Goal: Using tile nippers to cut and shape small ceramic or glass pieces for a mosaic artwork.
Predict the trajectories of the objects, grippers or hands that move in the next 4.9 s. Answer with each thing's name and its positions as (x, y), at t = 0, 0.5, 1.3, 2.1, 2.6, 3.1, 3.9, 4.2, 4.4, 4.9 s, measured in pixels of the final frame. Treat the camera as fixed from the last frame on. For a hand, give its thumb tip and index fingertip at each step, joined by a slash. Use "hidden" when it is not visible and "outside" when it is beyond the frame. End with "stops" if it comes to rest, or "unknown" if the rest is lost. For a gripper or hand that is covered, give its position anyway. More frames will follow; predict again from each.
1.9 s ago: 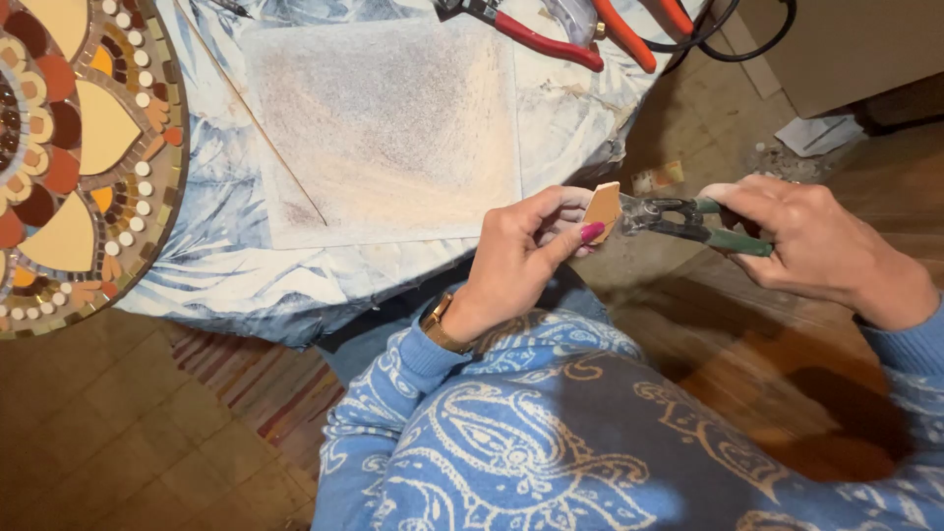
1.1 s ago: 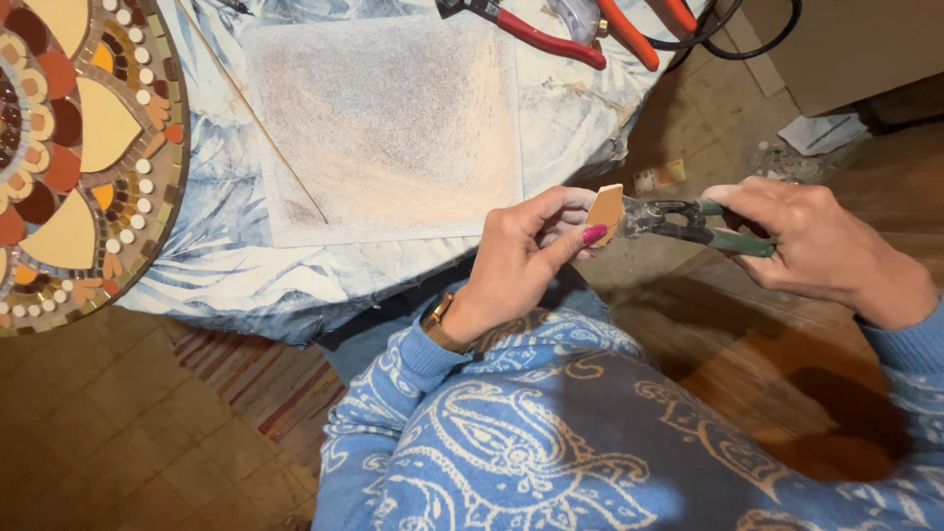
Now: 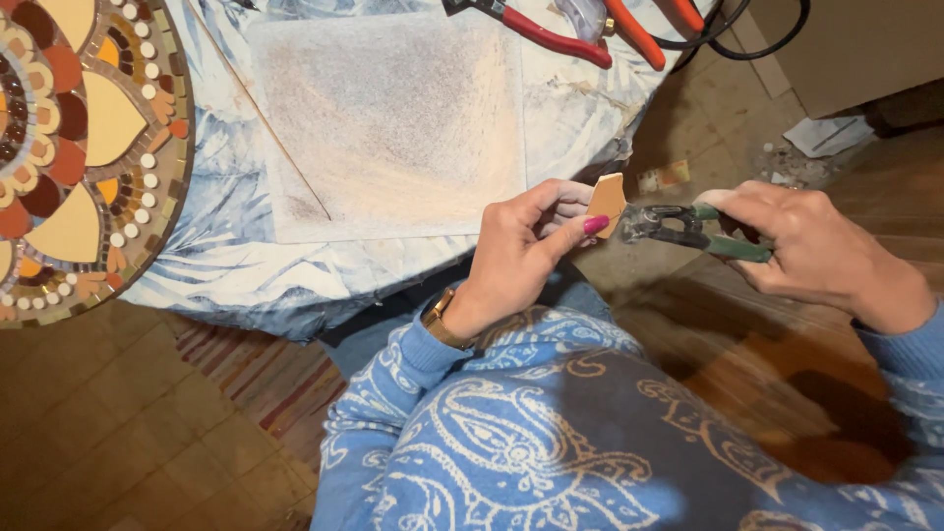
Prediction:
right hand: (730, 250)/(701, 200) (726, 253)/(699, 198) (717, 246)/(700, 213) (721, 252)/(698, 200) (729, 253)/(696, 203) (724, 245)/(700, 199) (705, 245)/(692, 198) stops

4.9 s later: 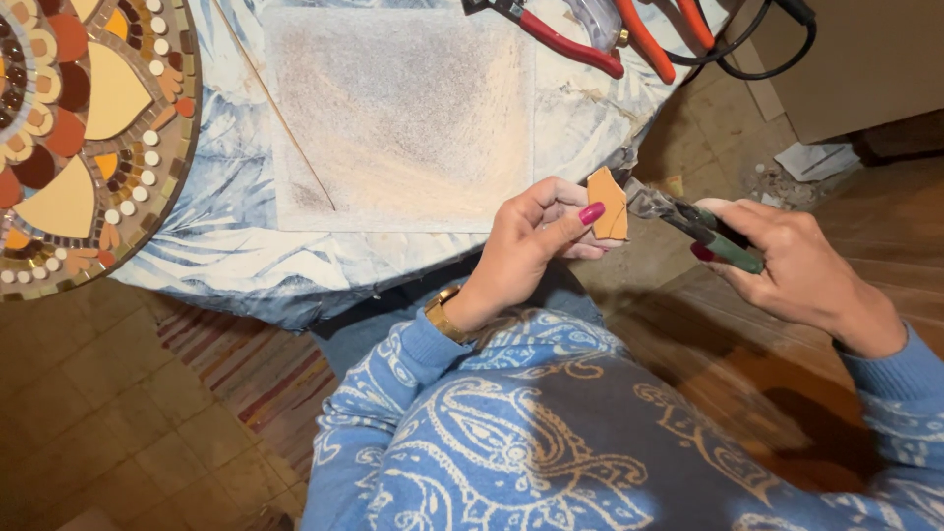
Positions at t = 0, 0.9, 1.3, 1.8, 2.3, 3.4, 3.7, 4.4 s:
green-handled tile nippers: (698, 226) (695, 229) (692, 232) (692, 233) (694, 231) (638, 10) (640, 16) (673, 221)
tan ceramic tile piece: (608, 204) (603, 202) (607, 204) (607, 206) (607, 203) (449, 194) (461, 191) (572, 201)
left hand: (585, 214)/(593, 210) (580, 213)/(590, 205) (589, 214)/(596, 209) (589, 217)/(597, 209) (591, 215)/(600, 209) (447, 224)/(444, 192) (455, 223)/(450, 189) (554, 213)/(566, 191)
right hand: (702, 257)/(690, 208) (698, 263)/(687, 212) (696, 267)/(679, 214) (696, 267)/(681, 220) (699, 262)/(687, 217) (600, 75)/(595, 27) (601, 93)/(594, 40) (697, 250)/(673, 198)

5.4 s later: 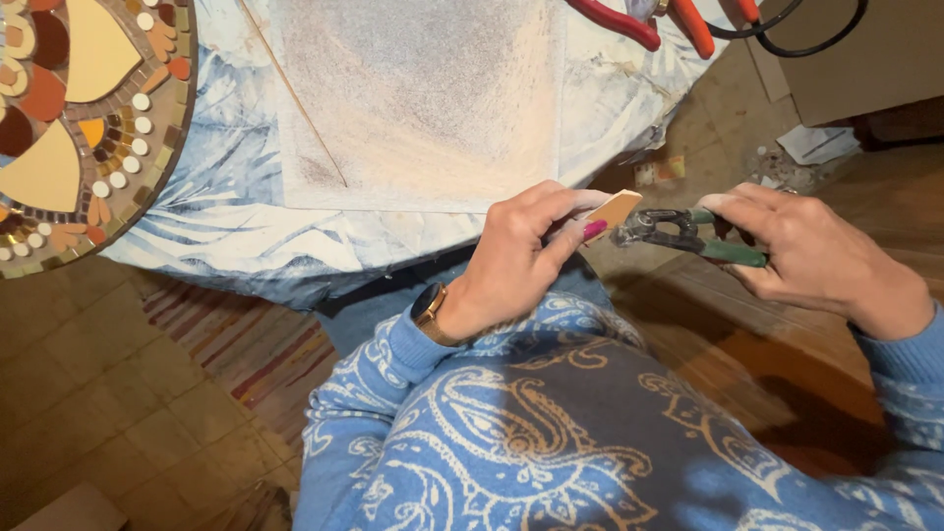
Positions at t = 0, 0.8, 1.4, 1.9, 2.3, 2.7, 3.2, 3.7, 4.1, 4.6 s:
right hand: (730, 261)/(707, 199) (724, 258)/(707, 206) (729, 253)/(710, 200) (716, 254)/(703, 193) (736, 256)/(702, 185) (731, 256)/(696, 189) (738, 255)/(702, 195) (742, 253)/(706, 195) (750, 252)/(705, 196) (731, 244)/(709, 201)

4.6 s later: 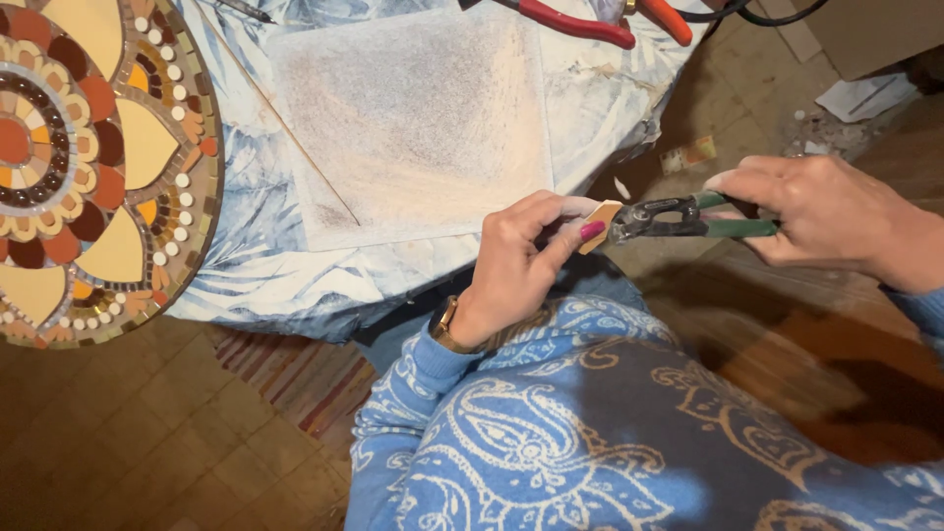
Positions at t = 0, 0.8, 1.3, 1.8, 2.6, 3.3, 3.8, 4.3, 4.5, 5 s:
green-handled tile nippers: (690, 218) (709, 128) (685, 162) (639, 180) (635, 172) (636, 168) (632, 164) (627, 166) (630, 163) (635, 158)
tan ceramic tile piece: (600, 224) (552, 195) (539, 192) (533, 186) (525, 184) (524, 186) (511, 183) (520, 178) (520, 177) (525, 171)
left hand: (586, 225)/(595, 206) (547, 214)/(543, 179) (537, 206)/(534, 177) (522, 197)/(527, 172) (518, 194)/(515, 168) (515, 196)/(514, 168) (489, 191)/(504, 138) (514, 180)/(532, 133) (514, 177)/(531, 131) (520, 171)/(538, 129)
right hand: (740, 227)/(710, 186) (698, 174)/(691, 137) (685, 201)/(670, 151) (660, 219)/(629, 169) (672, 206)/(625, 167) (679, 200)/(630, 160) (668, 192)/(627, 156) (641, 191)/(621, 159) (644, 189)/(626, 156) (655, 181)/(633, 142)

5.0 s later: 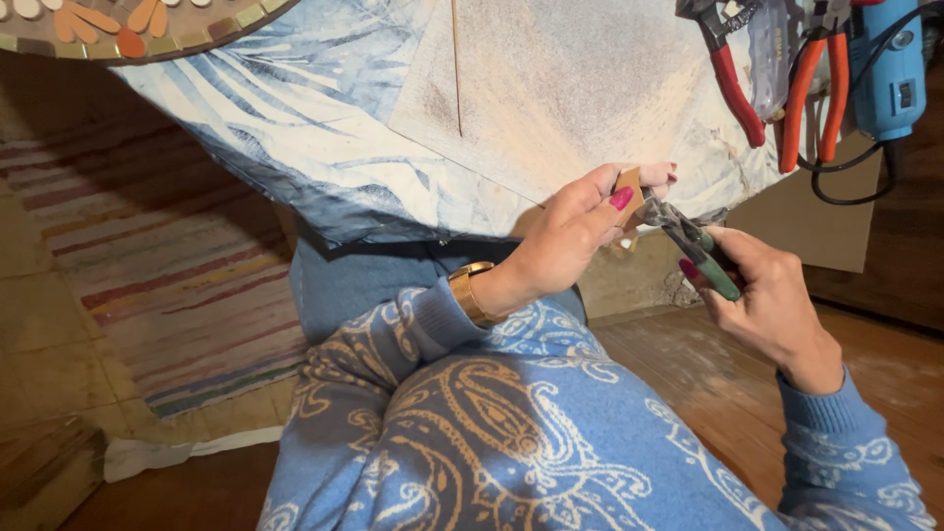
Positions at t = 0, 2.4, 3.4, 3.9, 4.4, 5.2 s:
green-handled tile nippers: (690, 243) hidden (704, 328) (686, 327) stops
tan ceramic tile piece: (628, 196) hidden (685, 297) (673, 300) stops
left hand: (629, 194)/(667, 171) (687, 232)/(688, 220) (683, 290)/(657, 289) (674, 297)/(644, 291) (679, 298)/(665, 298) (678, 298)/(659, 308)
right hand: (694, 271)/(696, 230) (687, 215)/(698, 200) (725, 364)/(723, 299) (718, 366)/(714, 301) (717, 360)/(715, 307) (714, 366)/(712, 310)

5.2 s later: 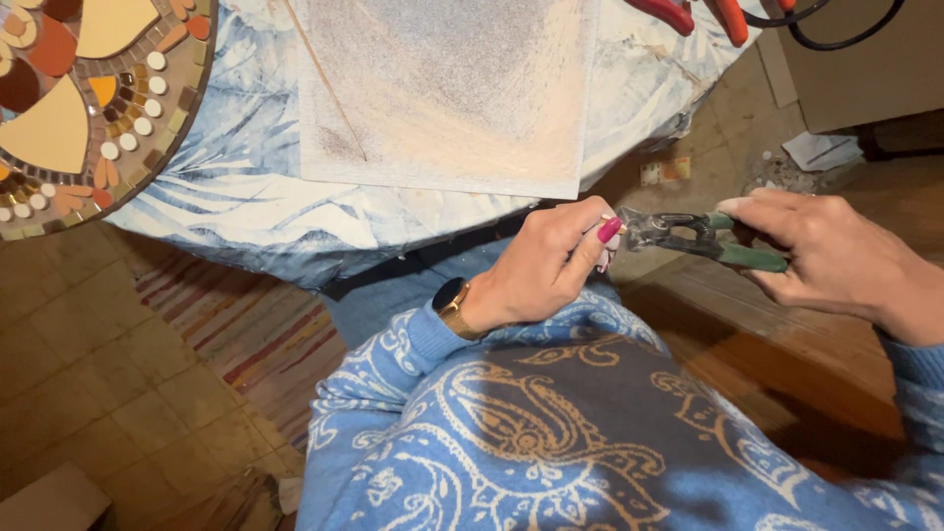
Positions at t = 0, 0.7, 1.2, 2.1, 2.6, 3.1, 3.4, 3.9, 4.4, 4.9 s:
green-handled tile nippers: (702, 237) (699, 244) (695, 244) (691, 244) stops
tan ceramic tile piece: (614, 227) (613, 237) (612, 237) (608, 238) (621, 215) (625, 216) stops
left hand: (610, 227)/(603, 243) (610, 228)/(595, 234) (609, 231)/(605, 232) (606, 233)/(600, 231) (617, 227)/(612, 226) (621, 222)/(615, 226) (623, 220)/(619, 221) (623, 218)/(610, 227) stops
right hand: (747, 266)/(720, 207) (738, 271)/(711, 209) (734, 271)/(701, 207) (725, 270)/(701, 209) (720, 266)/(697, 214) (719, 272)/(695, 221) (713, 270)/(696, 223) (709, 272)/(696, 226) (707, 271)/(694, 218) (706, 270)/(692, 229)

